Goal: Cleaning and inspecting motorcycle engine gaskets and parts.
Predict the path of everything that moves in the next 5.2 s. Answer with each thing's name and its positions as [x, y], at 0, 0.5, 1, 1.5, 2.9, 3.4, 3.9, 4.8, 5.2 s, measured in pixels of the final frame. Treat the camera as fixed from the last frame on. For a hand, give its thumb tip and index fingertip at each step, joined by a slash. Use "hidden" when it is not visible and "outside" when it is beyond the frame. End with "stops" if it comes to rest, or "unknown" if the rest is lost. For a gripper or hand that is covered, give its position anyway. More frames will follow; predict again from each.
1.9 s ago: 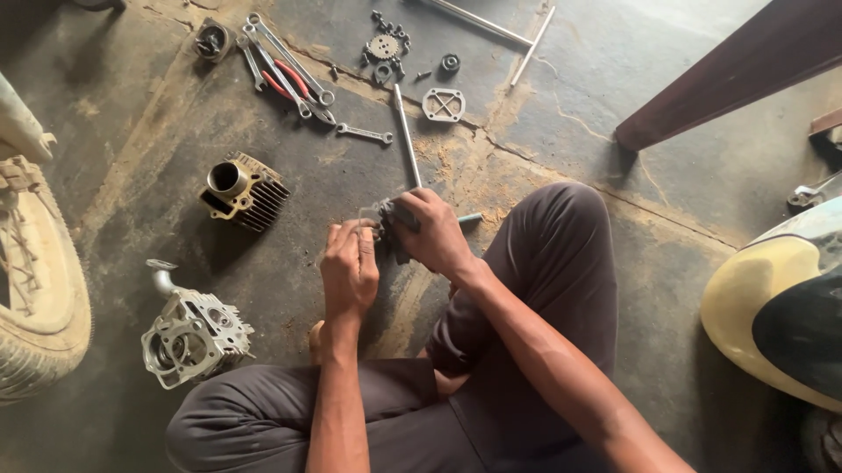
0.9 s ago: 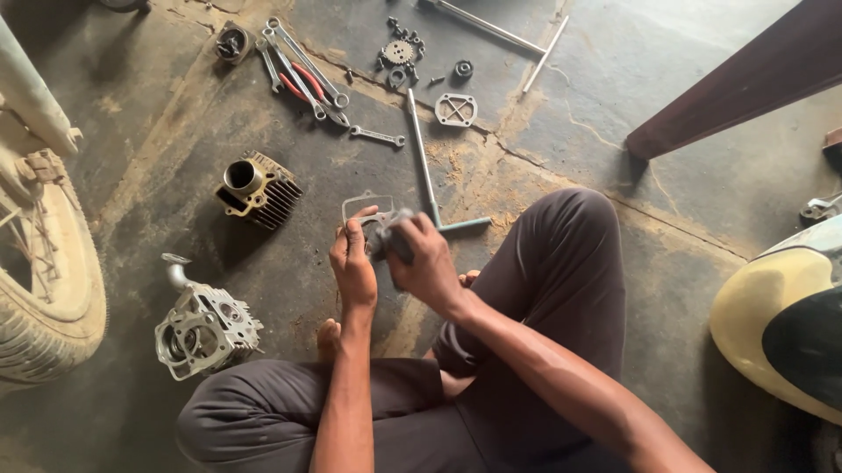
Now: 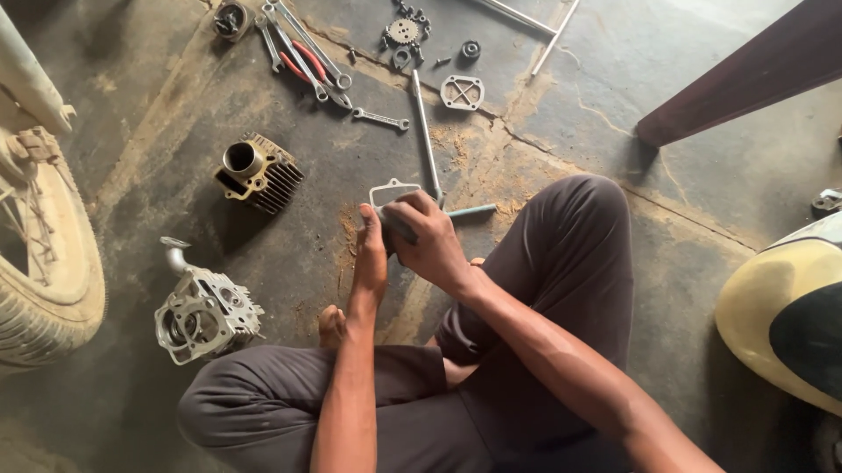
grey cloth rag: [397, 227] [399, 245] [435, 229] [437, 210] [401, 243] [429, 218] [399, 225] [418, 233] [394, 224]
silver metal head gasket: [392, 210] [396, 220] [376, 221] [392, 208] [373, 221] [372, 222] [380, 225] [392, 234] [384, 228]
left hand: [363, 212]/[400, 210] [363, 211]/[398, 213] [345, 207]/[376, 208] [359, 207]/[377, 222] [360, 213]/[374, 192] [352, 212]/[363, 190] [360, 219]/[400, 220] [361, 219]/[400, 205] [362, 221]/[396, 220]
right hand: [390, 227]/[388, 204] [395, 266]/[384, 249] [427, 205]/[423, 195] [429, 201]/[428, 190] [405, 232]/[409, 228] [425, 204]/[428, 195] [395, 244]/[389, 222] [410, 226]/[412, 219] [392, 232]/[383, 212]

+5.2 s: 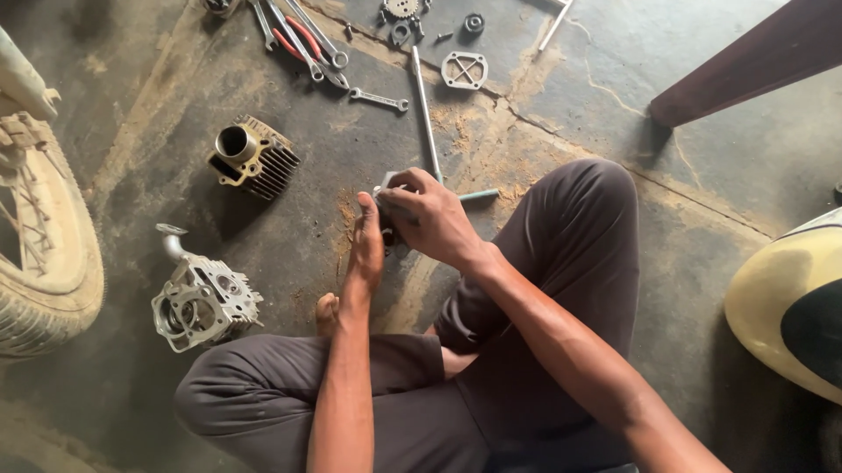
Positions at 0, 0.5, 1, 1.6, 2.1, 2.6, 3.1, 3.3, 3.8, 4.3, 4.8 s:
grey cloth rag: [393, 204] [387, 199] [393, 203] [391, 213] [399, 218] [399, 234] [393, 236] [434, 238] [410, 245] [421, 269] [421, 269]
silver metal head gasket: [384, 208] [376, 204] [380, 209] [377, 214] [381, 218] [371, 218] [376, 218] [379, 219] [374, 219] [379, 226] [340, 215]
left hand: [360, 201]/[397, 199] [332, 204]/[388, 191] [339, 206]/[390, 186] [325, 201]/[393, 189] [321, 202]/[386, 188] [301, 203]/[364, 185] [315, 201]/[372, 186] [312, 203]/[372, 189] [316, 201]/[373, 188] [291, 208]/[367, 186] [326, 210]/[325, 180]
right hand: [391, 213]/[382, 192] [381, 239]/[364, 219] [385, 227]/[372, 210] [395, 263]/[381, 249] [408, 256]/[391, 252] [403, 268]/[387, 269] [395, 261]/[381, 240] [421, 233]/[418, 219] [398, 247]/[397, 234] [423, 200]/[422, 172] [465, 165]/[452, 175]

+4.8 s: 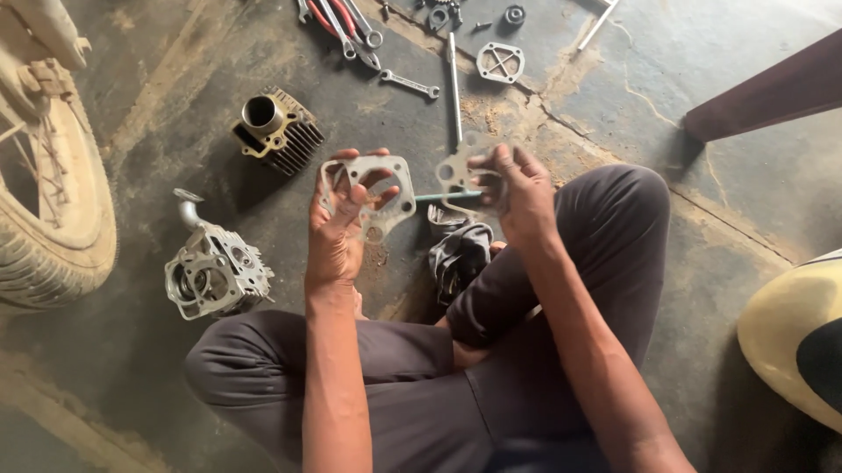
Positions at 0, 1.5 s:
silver metal head gasket: [370, 194] [387, 189]
beige paper gasket: [472, 176] [431, 171]
left hand: [357, 188]/[356, 155] [405, 208]/[389, 178]
right hand: [497, 154]/[482, 162] [423, 202]/[423, 180]

